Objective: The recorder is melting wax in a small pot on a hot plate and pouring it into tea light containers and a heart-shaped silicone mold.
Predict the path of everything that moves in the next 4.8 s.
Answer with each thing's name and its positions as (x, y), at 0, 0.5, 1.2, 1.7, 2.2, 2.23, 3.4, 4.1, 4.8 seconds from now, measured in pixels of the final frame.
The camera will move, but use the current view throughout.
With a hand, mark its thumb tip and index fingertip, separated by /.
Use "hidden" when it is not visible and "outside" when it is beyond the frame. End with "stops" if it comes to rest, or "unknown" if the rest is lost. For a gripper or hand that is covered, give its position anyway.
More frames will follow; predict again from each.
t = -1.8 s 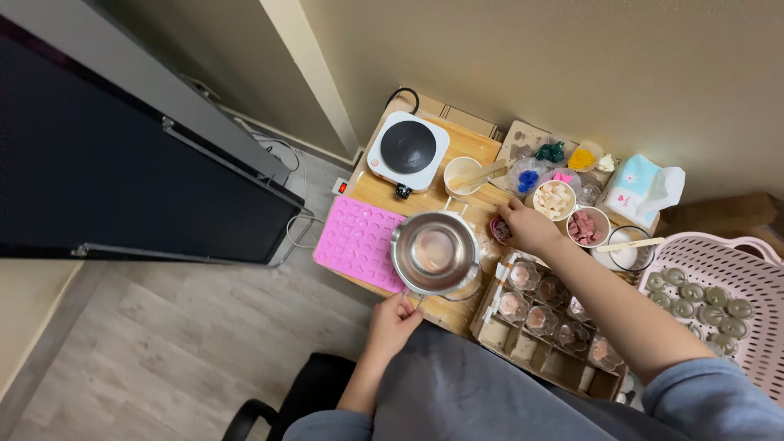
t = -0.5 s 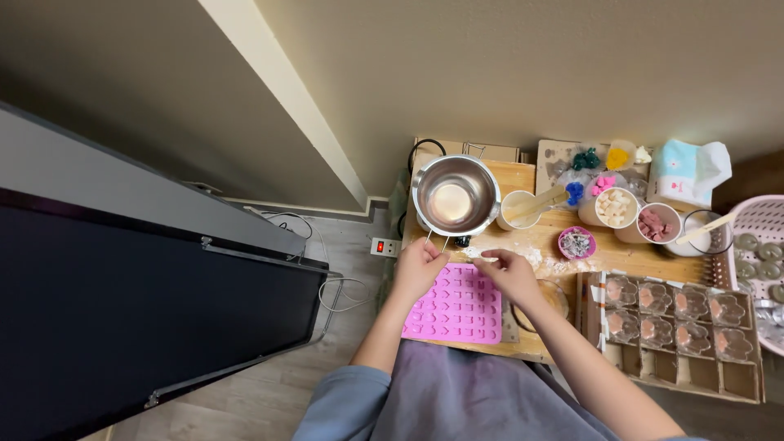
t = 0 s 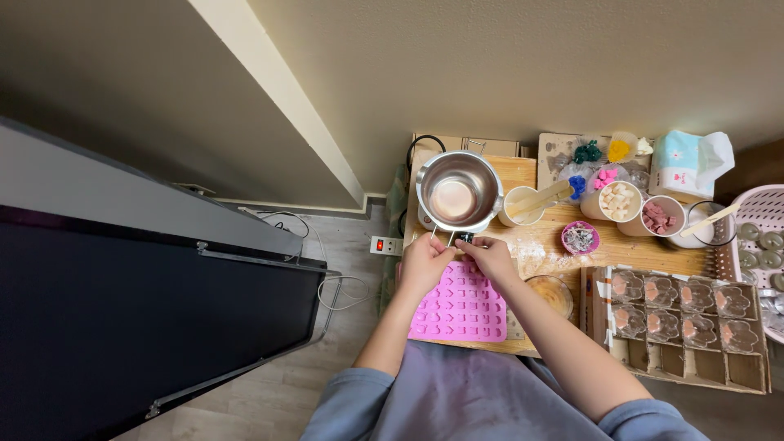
thin metal stirring spoon: hidden hidden hidden hidden hidden hidden (537, 213) (550, 202) (467, 204)
left hand: (452, 250)/(442, 255) (454, 249)/(443, 254) (452, 248)/(442, 251) (452, 249)/(443, 250) (453, 246)/(445, 248) (453, 246)/(444, 248) (458, 248)/(446, 251) (436, 232)/(448, 251) (441, 237)/(450, 254)
right hand: (459, 242)/(467, 253) (467, 240)/(463, 251) (460, 239)/(463, 252) (474, 238)/(456, 246) (468, 240)/(458, 249) (469, 240)/(457, 250) (550, 213)/(563, 210) (572, 206)/(577, 204) (483, 208)/(484, 206)

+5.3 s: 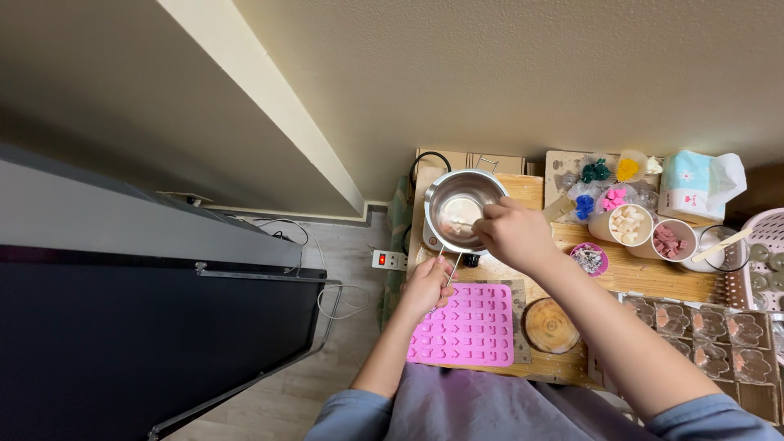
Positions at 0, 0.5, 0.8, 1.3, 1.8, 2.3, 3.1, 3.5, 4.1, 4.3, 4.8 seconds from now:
thin metal stirring spoon: (464, 224) (465, 231) (459, 213) (456, 212) (463, 228) (469, 238) (459, 216) (451, 217) (468, 203) (476, 217) (470, 231)
right hand: (484, 231)/(486, 231) (485, 235)/(490, 235) (477, 228)/(479, 227) (477, 230)/(479, 231) (480, 240)/(483, 237) (490, 247)/(496, 246) (477, 231)/(481, 231) (467, 235)/(471, 233) (488, 221)/(489, 221) (491, 229)/(501, 232) (487, 235)/(496, 236)

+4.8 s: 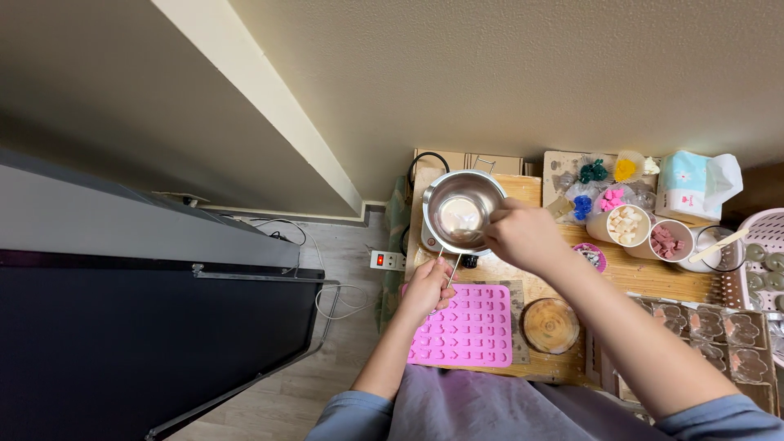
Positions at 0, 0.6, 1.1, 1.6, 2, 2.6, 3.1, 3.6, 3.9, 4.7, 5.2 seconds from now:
thin metal stirring spoon: (470, 232) (467, 207) (475, 221) (480, 230) (477, 228) (476, 241) (467, 237) (463, 237) (457, 216) (449, 224) (453, 215)
left hand: (441, 259)/(450, 276) (441, 259)/(449, 276) (439, 258)/(449, 275) (428, 251)/(433, 273) (424, 249)/(423, 271) (423, 245)/(423, 265) (418, 237)/(414, 257) stops
right hand: (487, 235)/(496, 236) (485, 224)/(493, 226) (494, 228)/(505, 230) (495, 232)/(507, 235) (496, 233)/(506, 235) (498, 249)/(504, 246) (486, 247)/(494, 246) (478, 247)/(487, 246) (478, 233)/(481, 231) (462, 239)/(470, 240) (464, 233)/(471, 233)

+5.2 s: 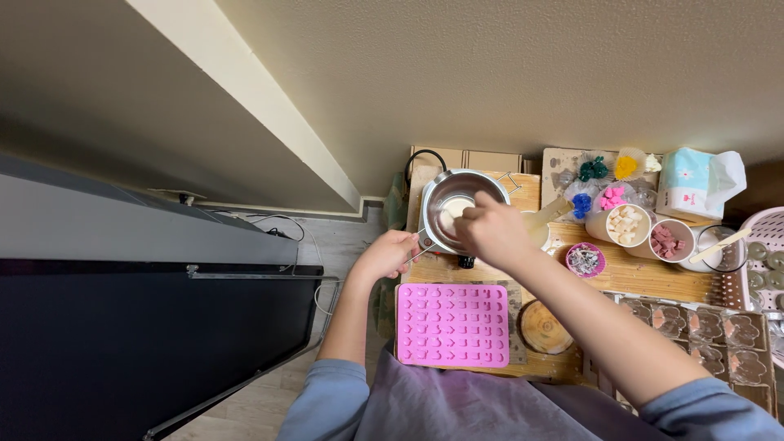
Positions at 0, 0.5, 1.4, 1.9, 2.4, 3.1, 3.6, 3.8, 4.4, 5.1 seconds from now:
thin metal stirring spoon: (450, 214) (461, 204) (460, 209) (465, 204) (477, 200) (473, 220) (482, 219) (471, 220) (479, 223) (478, 218)
right hand: (461, 232)/(468, 233) (468, 220)/(473, 222) (467, 201)/(472, 204) (474, 198)/(480, 200) (489, 204)/(498, 207) (487, 229)/(495, 230) (496, 226)/(508, 227) (486, 229)/(498, 230) (494, 226)/(507, 227) (493, 224)/(504, 226)

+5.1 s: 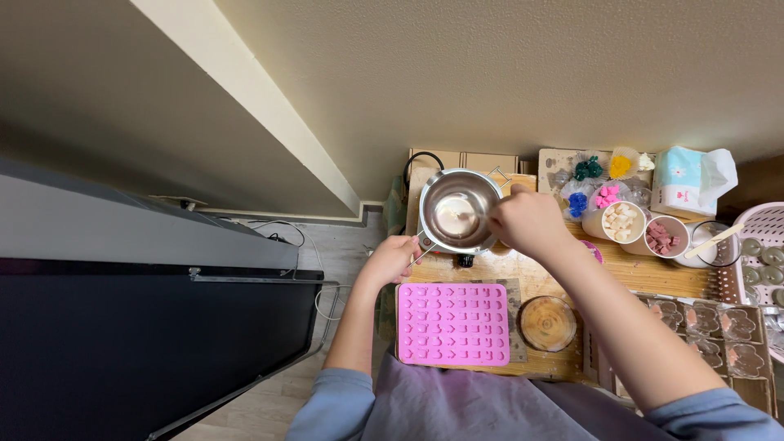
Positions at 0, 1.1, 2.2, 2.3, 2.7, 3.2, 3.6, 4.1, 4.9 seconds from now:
thin metal stirring spoon: (477, 217) (462, 208) (493, 212) (493, 214) (499, 220) (536, 245) hidden hidden hidden
white paper tissue: (719, 169) (719, 169) (719, 169) (719, 169) (719, 169) (719, 169) (719, 169) (719, 169) (732, 158)
left hand: (415, 236)/(416, 260) (414, 236)/(416, 258) (413, 232)/(416, 255) (412, 231)/(416, 255) (414, 233)/(418, 254) (409, 240)/(406, 246) (452, 239)/(439, 228) (676, 216)/(688, 195) (665, 211)/(670, 205)
right hand: (492, 223)/(503, 224) (481, 219)/(493, 221) (517, 233)/(525, 238) (516, 234)/(524, 239) (523, 243)/(532, 246) (557, 252)/(562, 255) (567, 249)/(571, 251) (711, 182)/(722, 175) (734, 141)/(729, 147)

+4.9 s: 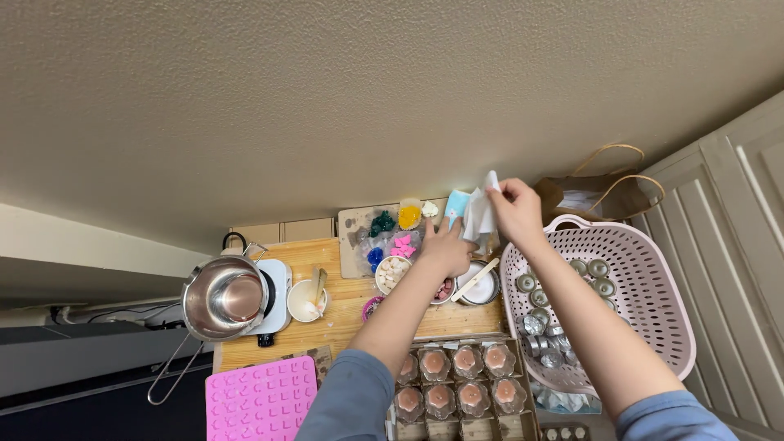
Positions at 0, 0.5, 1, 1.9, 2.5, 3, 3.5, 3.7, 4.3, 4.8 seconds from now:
steel melting pot with wire handle: (225, 298) (225, 298) (225, 298) (225, 298) (270, 297) (269, 293) (268, 294) (261, 297) stops
white paper tissue: (481, 208) (502, 211) (405, 325) (286, 398) (309, 316) (311, 306) (298, 304) (292, 299) stops
left hand: (466, 258)/(477, 249) (453, 218)/(471, 208) (380, 322)/(397, 305) (247, 413)/(258, 395) (247, 366)/(244, 356) (269, 364)/(272, 367) (274, 364)/(280, 368) (273, 358)/(279, 371) (261, 361)/(270, 379) (260, 362)/(268, 380)
right hand: (490, 190)/(493, 193) (566, 177)/(539, 170) (409, 336)/(418, 321) (322, 362)/(306, 365) (311, 309)/(317, 297) (320, 293)/(311, 301) (296, 303)/(305, 301) (292, 301)/(301, 307) (298, 296)/(312, 303) (291, 294)/(304, 291)

